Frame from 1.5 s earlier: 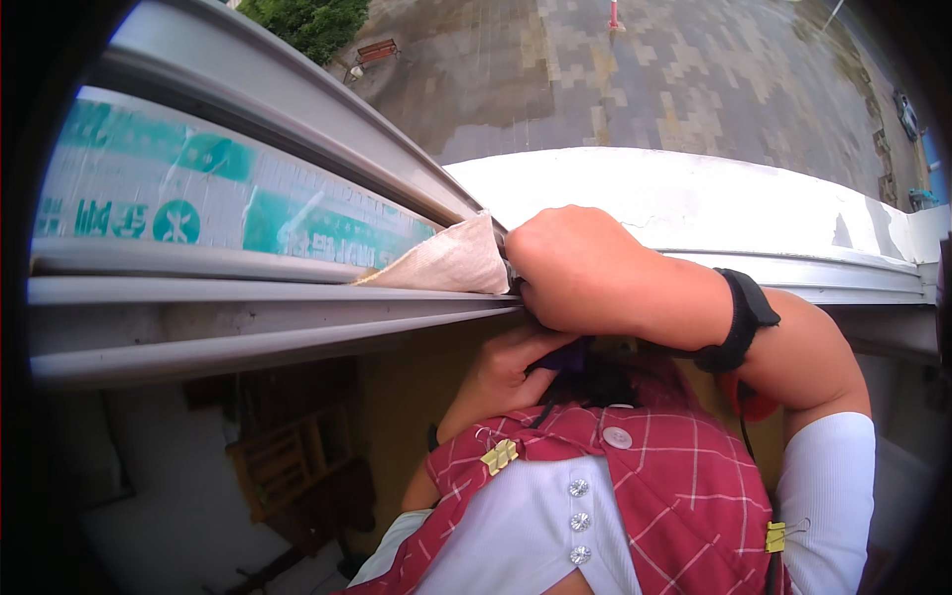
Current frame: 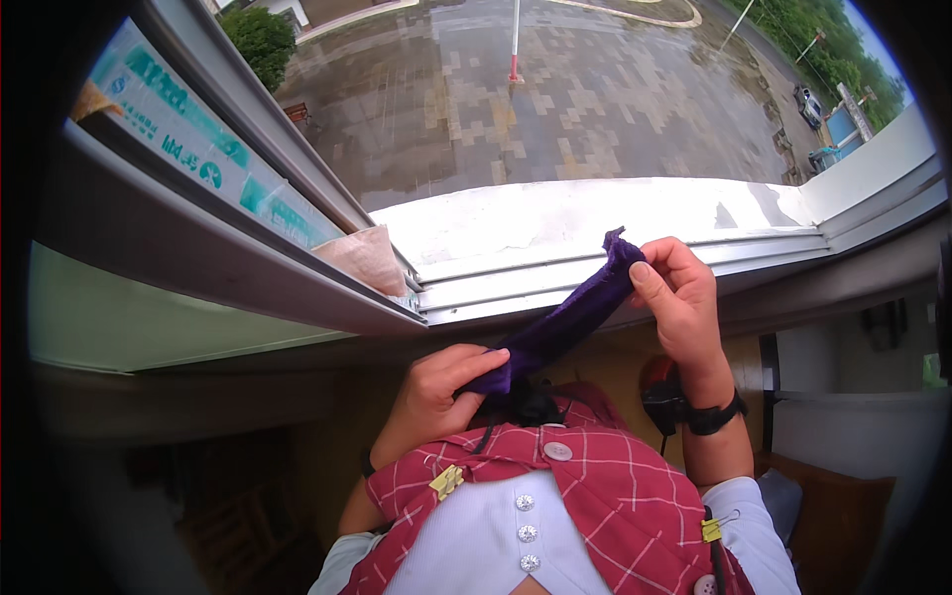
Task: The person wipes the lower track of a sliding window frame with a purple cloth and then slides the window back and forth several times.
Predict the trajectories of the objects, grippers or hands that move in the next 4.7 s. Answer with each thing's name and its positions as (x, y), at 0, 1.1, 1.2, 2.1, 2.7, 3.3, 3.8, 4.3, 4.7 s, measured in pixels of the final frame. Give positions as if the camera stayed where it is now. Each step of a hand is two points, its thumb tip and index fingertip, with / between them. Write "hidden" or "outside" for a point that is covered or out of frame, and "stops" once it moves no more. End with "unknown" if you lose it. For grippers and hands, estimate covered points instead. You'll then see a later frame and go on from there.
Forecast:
purple cloth: (573, 317) (508, 394) (504, 395) (501, 388) (502, 381) (504, 384) (515, 376) (534, 386) (549, 357)
left hand: (481, 388)/(506, 353) (506, 404)/(523, 374) (503, 401)/(518, 371) (495, 395)/(514, 367) (490, 397)/(507, 365) (484, 395)/(510, 363) (505, 386)/(524, 353) (517, 398)/(545, 371) (506, 371)/(519, 325)
right hand: (635, 266)/(633, 266) (517, 301)/(503, 299) (494, 300)/(479, 303) (502, 299)/(501, 296) (666, 109)/(672, 102) (707, 149)/(698, 145) (648, 271)/(653, 274) (572, 388)/(569, 355) (610, 379)/(621, 375)

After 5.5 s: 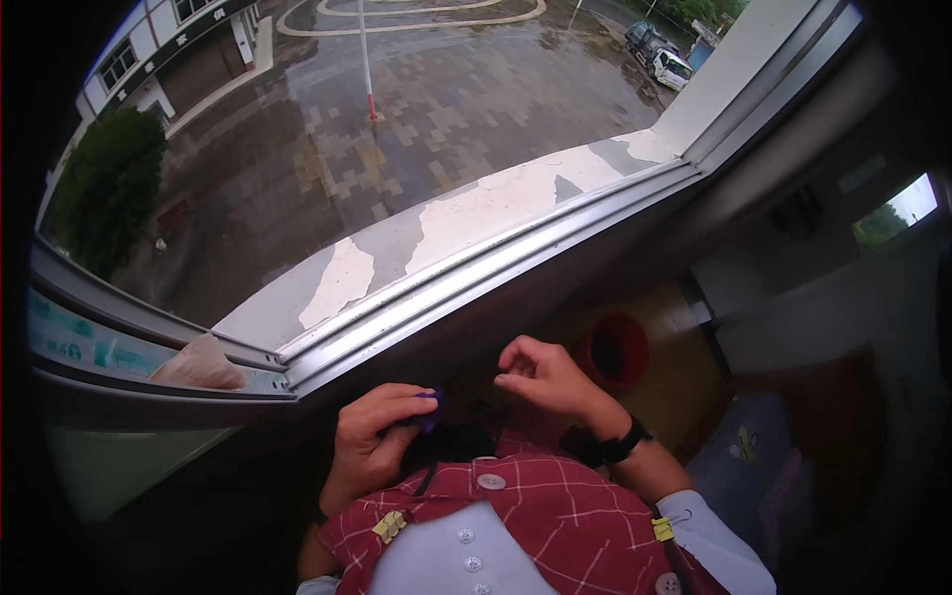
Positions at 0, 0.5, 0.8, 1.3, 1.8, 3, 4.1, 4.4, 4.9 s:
purple cloth: (425, 414) (440, 392) (429, 394) (432, 400) (428, 408) (495, 347) (443, 394) (448, 399) (503, 365)
left hand: (420, 424)/(434, 404) (411, 414)/(420, 390) (419, 410)/(427, 383) (414, 419)/(420, 394) (418, 422)/(426, 401) (400, 411)/(405, 387) (448, 400)/(457, 392) (442, 391)/(454, 402) (451, 414)/(454, 374)
right hand: (503, 381)/(509, 368) (474, 396)/(482, 381) (478, 393)/(479, 378) (459, 396)/(459, 394) (444, 399)/(433, 389) (592, 314)/(603, 316) (456, 389)/(446, 363) (455, 395)/(432, 364) (549, 315)/(524, 310)

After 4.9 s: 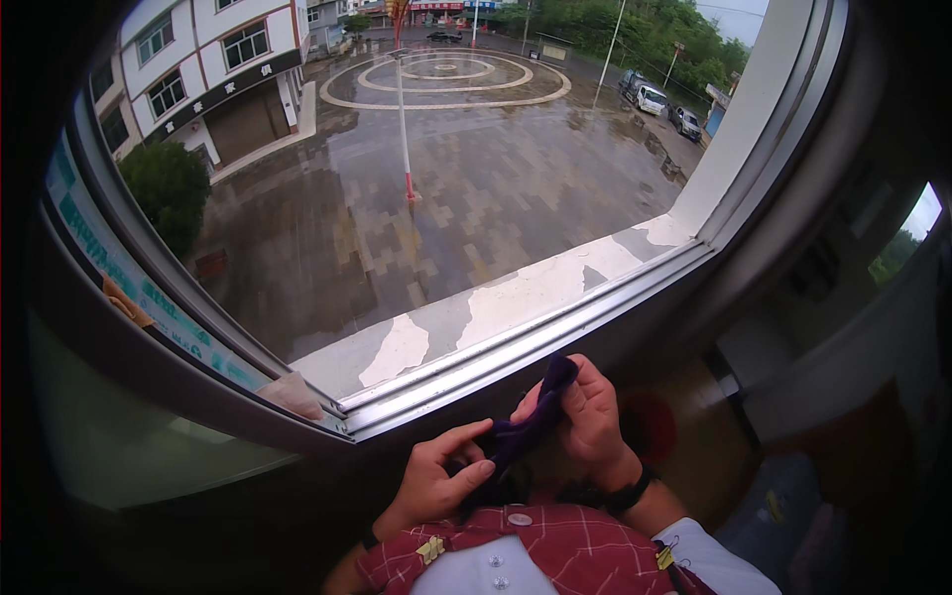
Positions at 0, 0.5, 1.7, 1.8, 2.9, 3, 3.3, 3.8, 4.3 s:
purple cloth: (530, 422) (524, 442) (424, 452) (427, 452) (435, 444) (443, 439) (424, 450) (435, 451) (441, 442)
left hand: (483, 465)/(487, 433) (485, 473)/(487, 459) (430, 469)/(435, 462) (431, 469)/(435, 462) (433, 468)/(436, 465) (434, 468)/(437, 465) (422, 468)/(427, 467) (409, 469)/(416, 471) (404, 468)/(413, 471)
right hand: (568, 380)/(548, 377) (540, 366)/(538, 355) (419, 420)/(405, 414) (418, 424)/(407, 416) (404, 399)/(410, 388) (414, 395)/(420, 383) (377, 407)/(385, 394) (394, 395)/(393, 384) (404, 393)/(403, 380)

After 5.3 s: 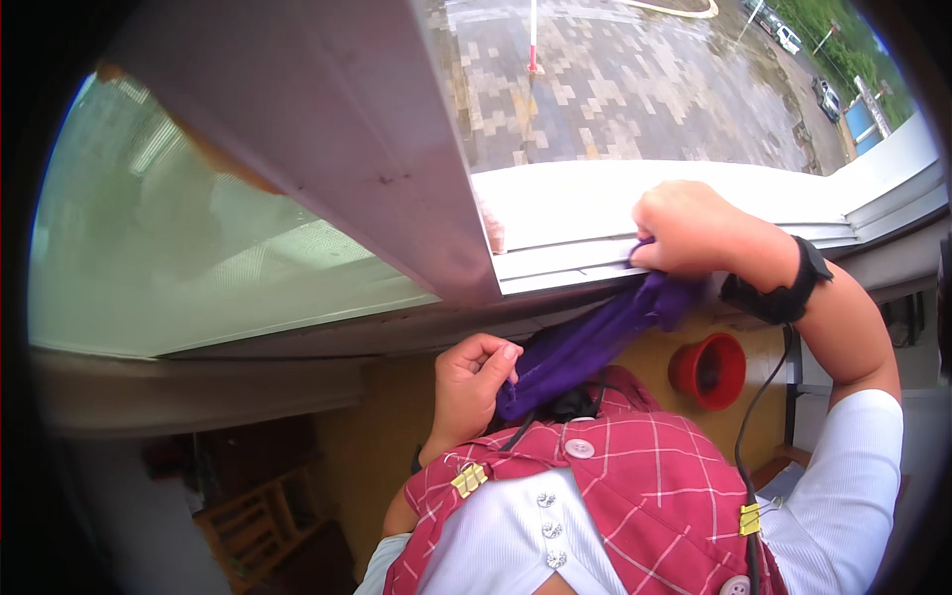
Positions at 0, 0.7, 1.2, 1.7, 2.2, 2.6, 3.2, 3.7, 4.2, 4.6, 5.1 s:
purple cloth: (598, 335) (595, 337) (585, 323) (549, 325) (557, 319) (552, 308) (555, 315) (543, 320) (562, 312) (542, 312) (530, 306)
left hand: (511, 348)/(518, 353) (549, 353)/(550, 360) (541, 347)/(546, 352) (532, 342)/(533, 350) (525, 344)/(528, 352) (534, 346)/(538, 350) (534, 347)/(538, 351) (542, 342)/(542, 351) (532, 352)/(536, 356) stops
right hand: (644, 257)/(656, 238) (620, 287)/(626, 275) (571, 282)/(577, 270) (534, 271)/(535, 262) (536, 258)/(525, 250) (536, 256)/(546, 245) (528, 256)/(529, 248) (502, 259)/(517, 249) (537, 251)/(545, 241) (524, 249)/(533, 238) (519, 244)/(523, 234)

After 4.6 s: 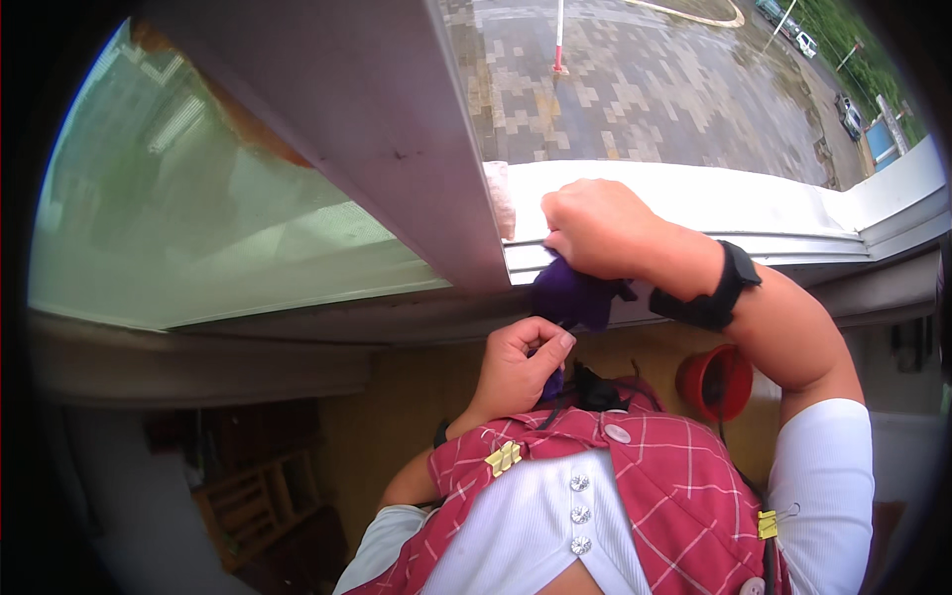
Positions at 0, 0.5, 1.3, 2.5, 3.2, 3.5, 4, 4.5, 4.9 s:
purple cloth: (573, 299) (562, 292) (633, 317) (602, 297) (622, 295) (740, 314) (785, 309) (783, 300) (780, 292)
left hand: (569, 336)/(567, 346) (566, 337)/(569, 342) (557, 338)/(561, 342) (600, 353)/(598, 361) (620, 353)/(616, 362) (635, 341)/(633, 349) (729, 339)/(721, 347) (728, 353)/(720, 363) (744, 361)/(735, 371)
right hand: (560, 237)/(569, 227) (555, 232)/(560, 223) (682, 225)/(690, 220) (597, 234)/(608, 225) (628, 236)/(637, 226) (785, 241)/(793, 240) (822, 242)/(832, 241) (825, 247)/(823, 248) (812, 241)/(816, 244)

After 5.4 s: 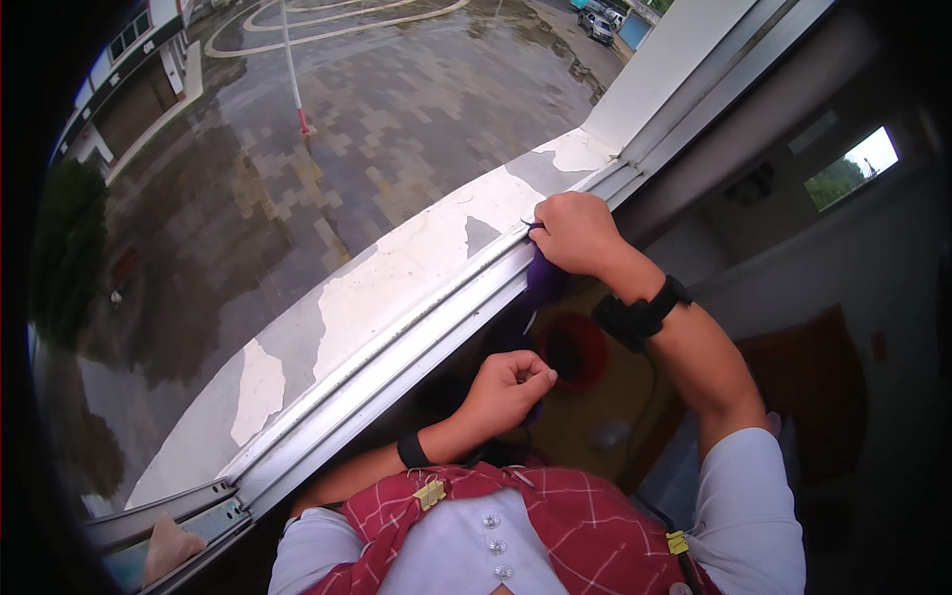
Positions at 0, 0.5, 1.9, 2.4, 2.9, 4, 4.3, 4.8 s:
purple cloth: (538, 287) (566, 279) (588, 272) (577, 267) (568, 273) (451, 351) (392, 403) (299, 486)
left hand: (553, 376)/(549, 385) (550, 358)/(546, 370) (538, 364)/(540, 369) (528, 365)/(531, 369) (528, 363)/(532, 367) (554, 427)/(563, 418) (480, 457)/(489, 430) (454, 459)/(457, 438)
right hand: (541, 230)/(551, 228) (575, 216)/(584, 213) (614, 186)/(623, 184) (596, 196)/(604, 196) (587, 203)/(590, 202) (445, 304)/(460, 302) (324, 425)/(323, 417) (267, 489)/(267, 477)

